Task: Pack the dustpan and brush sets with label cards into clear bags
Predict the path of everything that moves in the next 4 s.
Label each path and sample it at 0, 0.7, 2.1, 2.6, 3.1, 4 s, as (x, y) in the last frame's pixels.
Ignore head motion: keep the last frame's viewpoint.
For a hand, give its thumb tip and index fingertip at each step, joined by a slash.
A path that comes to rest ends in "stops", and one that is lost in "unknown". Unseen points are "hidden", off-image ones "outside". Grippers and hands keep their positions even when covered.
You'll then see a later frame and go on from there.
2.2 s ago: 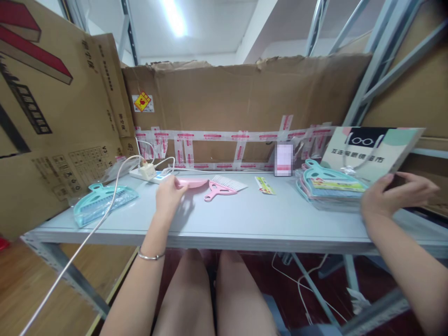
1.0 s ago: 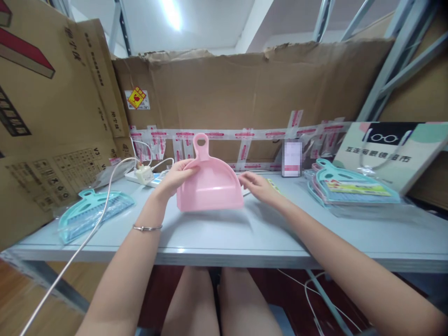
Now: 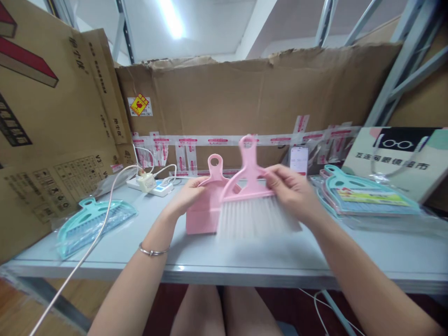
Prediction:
pink dustpan: (209, 203) (217, 205) (218, 204) (219, 202) (219, 202) (212, 185)
pink brush with white bristles: (252, 194) (219, 202) (216, 201) (217, 200) (217, 200) (212, 183)
green-yellow label card: (282, 197) (282, 197) (282, 197) (282, 198) (268, 196) (225, 191)
left hand: (211, 190)/(221, 181) (222, 188)/(221, 189) (214, 183)/(204, 192) (212, 182)/(204, 190) (213, 182)/(202, 190) (204, 172)/(207, 175)
right hand: (266, 173)/(263, 180) (228, 187)/(230, 190) (262, 176)/(268, 181) (273, 196)/(280, 193) unknown

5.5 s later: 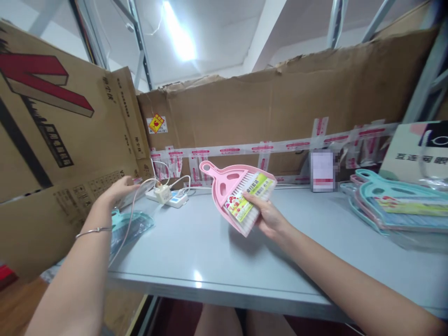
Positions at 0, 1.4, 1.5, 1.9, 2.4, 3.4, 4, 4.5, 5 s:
pink dustpan: (237, 192) (301, 202) (301, 204) (282, 225) (263, 233) (260, 212) (259, 208) (258, 208) (245, 217)
pink brush with white bristles: (234, 190) (297, 199) (298, 201) (279, 221) (260, 226) (255, 204) (254, 202) (253, 203) (243, 210)
green-yellow label card: (249, 197) (316, 202) (318, 205) (299, 222) (272, 227) (269, 215) (264, 214) (261, 213) (249, 218)
clear plastic bag: (133, 191) (231, 225) (228, 225) (226, 205) (233, 184) (247, 191) (253, 194) (255, 206) (245, 216)
left hand: (142, 181)/(134, 179) (248, 204)/(243, 209) (248, 199)/(238, 211) (218, 209)/(224, 212) (253, 197)/(257, 190) (252, 205)/(252, 209) (226, 188)/(239, 196) (249, 219)/(250, 221) (230, 220)/(234, 225)
right hand: (242, 193)/(243, 189) (302, 199)/(308, 193) (301, 200)/(306, 196) (286, 215)/(284, 214) (266, 219)/(260, 218) (259, 209)/(260, 207) (258, 204)/(264, 203) (253, 209)/(257, 207) (284, 221)/(287, 227)

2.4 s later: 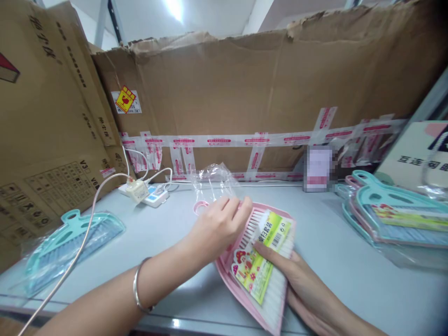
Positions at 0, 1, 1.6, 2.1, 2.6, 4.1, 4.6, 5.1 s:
pink dustpan: (249, 256) (248, 225) (247, 219) (246, 221) (230, 232) (241, 243) (235, 244) (235, 244)
pink brush with white bristles: (246, 245) (243, 214) (242, 211) (241, 213) (228, 222) (237, 235) stops
green-yellow label card: (262, 256) (259, 236) (253, 233) (250, 232) (234, 239) (240, 231) (239, 236) (239, 236)
clear plastic bag: (217, 194) (234, 202) (241, 205) (243, 221) (230, 232) (241, 246) (236, 247) (236, 247)
left hand: (242, 212)/(246, 202) (238, 227)/(238, 228) (208, 197)/(224, 203) (234, 243)/(235, 236) (210, 240)/(216, 239) (215, 300)/(232, 279) (214, 293)/(214, 292) (207, 261)/(212, 268)
right hand: (255, 243)/(248, 234) (247, 228)/(248, 218) (247, 220)/(253, 212) (240, 226)/(245, 217) (277, 246)/(279, 246) (274, 270)/(276, 249) (279, 270)/(267, 272) (268, 252)/(262, 247)

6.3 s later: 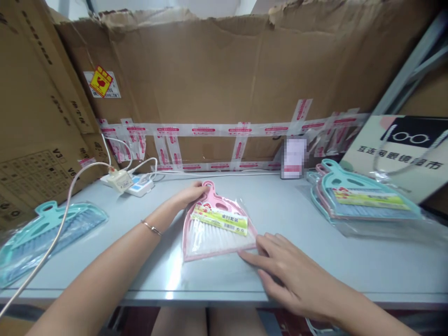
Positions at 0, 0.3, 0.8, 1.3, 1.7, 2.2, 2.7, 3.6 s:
pink dustpan: (216, 227) (207, 192) (198, 169) (204, 187) (210, 194) (217, 191) (196, 186) (187, 198)
pink brush with white bristles: (216, 219) (206, 188) (195, 167) (201, 184) (207, 190) (215, 188) (197, 185) (198, 202)
green-yellow label card: (220, 219) (210, 192) (203, 184) (215, 198) (225, 202) (233, 191) (253, 188) (251, 182)
clear plastic bag: (216, 230) (210, 200) (200, 169) (204, 187) (191, 179) (71, 153) (79, 158) (79, 158)
left hand: (212, 188)/(209, 191) (185, 156)/(182, 160) (172, 134)/(172, 138) (185, 157)/(183, 161) (172, 173)/(168, 160) (109, 142)/(104, 139) (182, 173)/(187, 165) (189, 189)/(194, 178)
right hand: (260, 270)/(242, 261) (234, 220)/(225, 216) (215, 189)/(218, 187) (221, 191)/(222, 186) (224, 192)/(228, 188) (232, 184)/(235, 185) (248, 178)/(254, 171) (195, 200)/(198, 192)

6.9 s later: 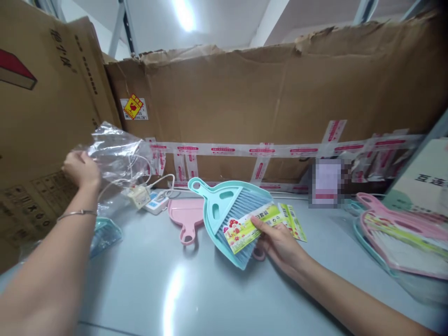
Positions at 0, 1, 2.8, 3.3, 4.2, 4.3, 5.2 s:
teal dustpan: (234, 219) (226, 226) (195, 225) stops
teal brush with blue bristles: (231, 211) (229, 223) (248, 213) stops
green-yellow label card: (253, 229) (293, 231) stops
pink dustpan: (406, 238) (406, 238) hidden (225, 202) (238, 226) (236, 227) (219, 215)
pink brush with white bristles: (404, 233) (404, 233) hidden (223, 199) (233, 223) (232, 224) (219, 213)
green-yellow label card: (412, 234) (412, 234) hidden (223, 200) (238, 211) (236, 211) (292, 218)
clear plastic bag: (408, 245) (408, 245) hidden (234, 213) (123, 143) (106, 146) (111, 171)
right hand: (249, 218)/(247, 215) (270, 200)/(274, 188) unknown

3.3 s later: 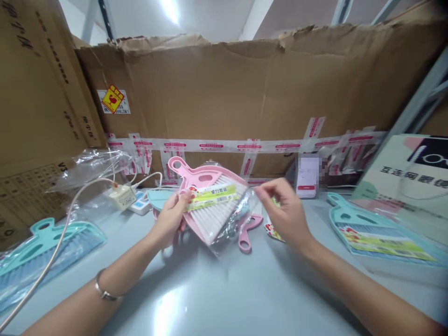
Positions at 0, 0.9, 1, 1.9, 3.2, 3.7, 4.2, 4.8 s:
pink dustpan: (212, 199) (225, 223) (224, 224) (206, 212) (178, 203) stops
pink brush with white bristles: (210, 196) (222, 220) (220, 221) (207, 210) (236, 207) (236, 207) hidden hidden
green-yellow label card: (210, 197) (225, 208) (223, 208) (277, 211) (279, 218) stops
clear plastic bag: (221, 210) (99, 139) (79, 142) (82, 170) (82, 170) (82, 170) (82, 170) hidden
teal dustpan: (374, 233) (374, 233) (374, 233) (374, 233) (374, 233) (254, 210) (205, 200) (217, 213)
teal brush with blue bristles: (371, 230) (371, 230) (371, 230) (371, 230) (371, 230) (276, 210) (201, 194) (212, 207)
green-yellow label card: (385, 244) (385, 244) (385, 244) (385, 244) (385, 244) (268, 228) (217, 221) (236, 224)
clear plastic bag: (379, 241) (379, 241) (379, 241) (379, 241) (379, 241) (272, 215) (207, 200) (135, 186)
left hand: (194, 191)/(192, 201) (40, 128)/(75, 142) (63, 129)/(56, 138) (189, 204)/(191, 188) (163, 204)/(174, 190) (189, 193)/(190, 187) (177, 186)/(182, 206) unknown
right hand: (253, 189)/(254, 191) (247, 205)/(245, 200) (245, 206)/(243, 201) (269, 202)/(274, 199) (351, 205)/(376, 215) unknown

